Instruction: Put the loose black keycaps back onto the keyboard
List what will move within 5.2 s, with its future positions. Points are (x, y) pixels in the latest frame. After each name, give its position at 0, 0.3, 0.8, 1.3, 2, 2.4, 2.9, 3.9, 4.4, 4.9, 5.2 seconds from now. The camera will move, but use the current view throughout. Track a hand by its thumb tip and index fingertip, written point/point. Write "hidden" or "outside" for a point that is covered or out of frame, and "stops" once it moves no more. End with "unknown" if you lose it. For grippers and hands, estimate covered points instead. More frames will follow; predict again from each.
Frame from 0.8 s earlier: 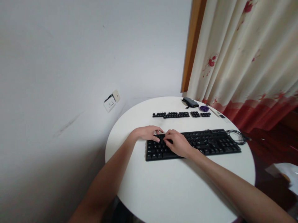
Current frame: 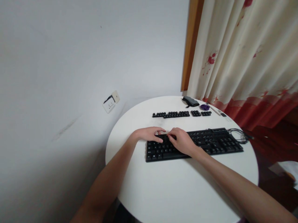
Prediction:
black keycap: (164, 117) (164, 117) (164, 117) (164, 117) (164, 117) (164, 117) (163, 117) (161, 122) (167, 138) (168, 140) (167, 141)
black keycap: (167, 117) (167, 117) (167, 117) (167, 117) (167, 117) (167, 117) (167, 119) (171, 126) (173, 136) (172, 138) (172, 138)
left hand: (163, 142)/(167, 132) (162, 144)/(167, 133) (164, 142)/(167, 133) (163, 128)/(164, 124) (165, 123)/(164, 114) (164, 123)/(164, 116) (164, 123)/(164, 116) (164, 124)/(164, 124) (167, 141)/(169, 141) (167, 142)/(168, 142) (167, 144)/(167, 142)
right hand: (169, 136)/(167, 138) (168, 138)/(166, 140) (168, 139)/(166, 142) (168, 138)/(167, 142) (172, 126)/(169, 123) (170, 120)/(167, 115) (170, 119)/(168, 119) (172, 128)/(171, 128) (173, 138)/(172, 138) (173, 140)/(171, 140) (172, 140)/(171, 140)

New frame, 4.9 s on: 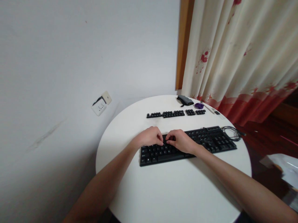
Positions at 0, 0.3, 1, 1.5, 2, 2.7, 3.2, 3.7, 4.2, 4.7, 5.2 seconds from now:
left hand: (162, 145)/(163, 144) (162, 146)/(162, 144) (161, 145)/(161, 143) (160, 145)/(160, 143) (161, 144)/(160, 142) (163, 144)/(160, 141) (164, 167)/(170, 134) (157, 162)/(166, 132) (162, 157)/(165, 129) (160, 139)/(164, 128) (160, 140)/(164, 130)
right hand: (168, 142)/(166, 142) (168, 142)/(166, 142) (171, 143)/(164, 146) (171, 143)/(164, 145) (172, 142)/(166, 146) (172, 141)/(165, 144) (177, 133)/(171, 135) (177, 133)/(171, 135) (177, 133)/(171, 135) (177, 134)/(171, 136) (176, 135)/(170, 138)

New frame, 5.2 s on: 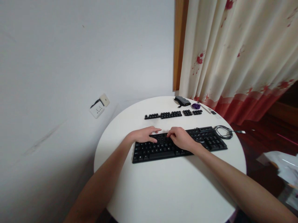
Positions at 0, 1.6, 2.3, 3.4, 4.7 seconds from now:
black keycap: (162, 118) (162, 118) (161, 124) (162, 143) (162, 141)
black keycap: (164, 118) hidden (167, 124) (165, 141) (165, 140)
left hand: (157, 141)/(162, 131) (162, 123)/(162, 117) (162, 127)/(163, 125) (163, 143)/(164, 145) (161, 139)/(162, 143)

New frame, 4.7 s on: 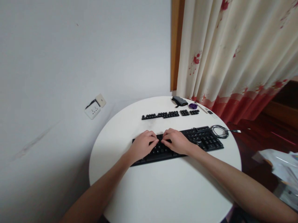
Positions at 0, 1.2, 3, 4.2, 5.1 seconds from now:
black keycap: (164, 117) (164, 117) (164, 117) (165, 136) (166, 141)
black keycap: (167, 117) (167, 117) (167, 117) (170, 132) (170, 139)
left hand: (158, 140)/(159, 144) (155, 141)/(161, 142) (164, 121)/(164, 114) (166, 138)/(166, 137) (167, 141)/(168, 141)

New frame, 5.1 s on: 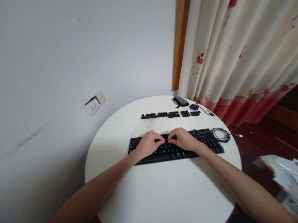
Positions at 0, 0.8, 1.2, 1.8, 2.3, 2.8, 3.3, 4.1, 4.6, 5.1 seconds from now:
black keyboard: (176, 146) (176, 146) (176, 146) (176, 146) (176, 146) (176, 146) (176, 146) (175, 146) (168, 146) (167, 146)
left hand: (165, 142)/(166, 142) (165, 144)/(167, 144) (165, 143)/(166, 144) (165, 144)/(166, 146) (166, 145)/(165, 148) (166, 146)/(164, 148) (159, 137)/(166, 140) (167, 162)/(169, 136) (156, 163)/(160, 135) (156, 160)/(162, 134)
right hand: (169, 142)/(168, 142) (170, 142)/(168, 143) (170, 142)/(168, 143) (173, 142)/(168, 144) (176, 142)/(168, 145) (174, 142)/(169, 146) (175, 136)/(169, 140) stops

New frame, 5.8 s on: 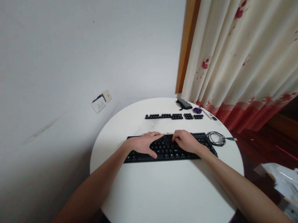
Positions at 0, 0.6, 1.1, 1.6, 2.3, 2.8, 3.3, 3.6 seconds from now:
black keycap: hidden hidden (173, 118) (173, 118) (173, 118) (174, 119) (168, 129) (167, 139)
black keycap: hidden hidden (175, 118) (175, 118) (176, 121) (176, 125) (175, 131) (171, 140)
left hand: (155, 159)/(165, 135) (159, 157)/(164, 131) (161, 136)/(163, 129) (168, 127)/(169, 122) (172, 119)/(174, 118) (173, 121)/(175, 121) (170, 129)/(170, 129) (168, 140)/(169, 141)
right hand: (178, 139)/(173, 142) (178, 139)/(173, 142) (177, 137)/(172, 140) (181, 122)/(177, 117) (178, 121)/(177, 121) (177, 126)/(177, 126) (176, 131)/(175, 132) (172, 141)/(172, 142)

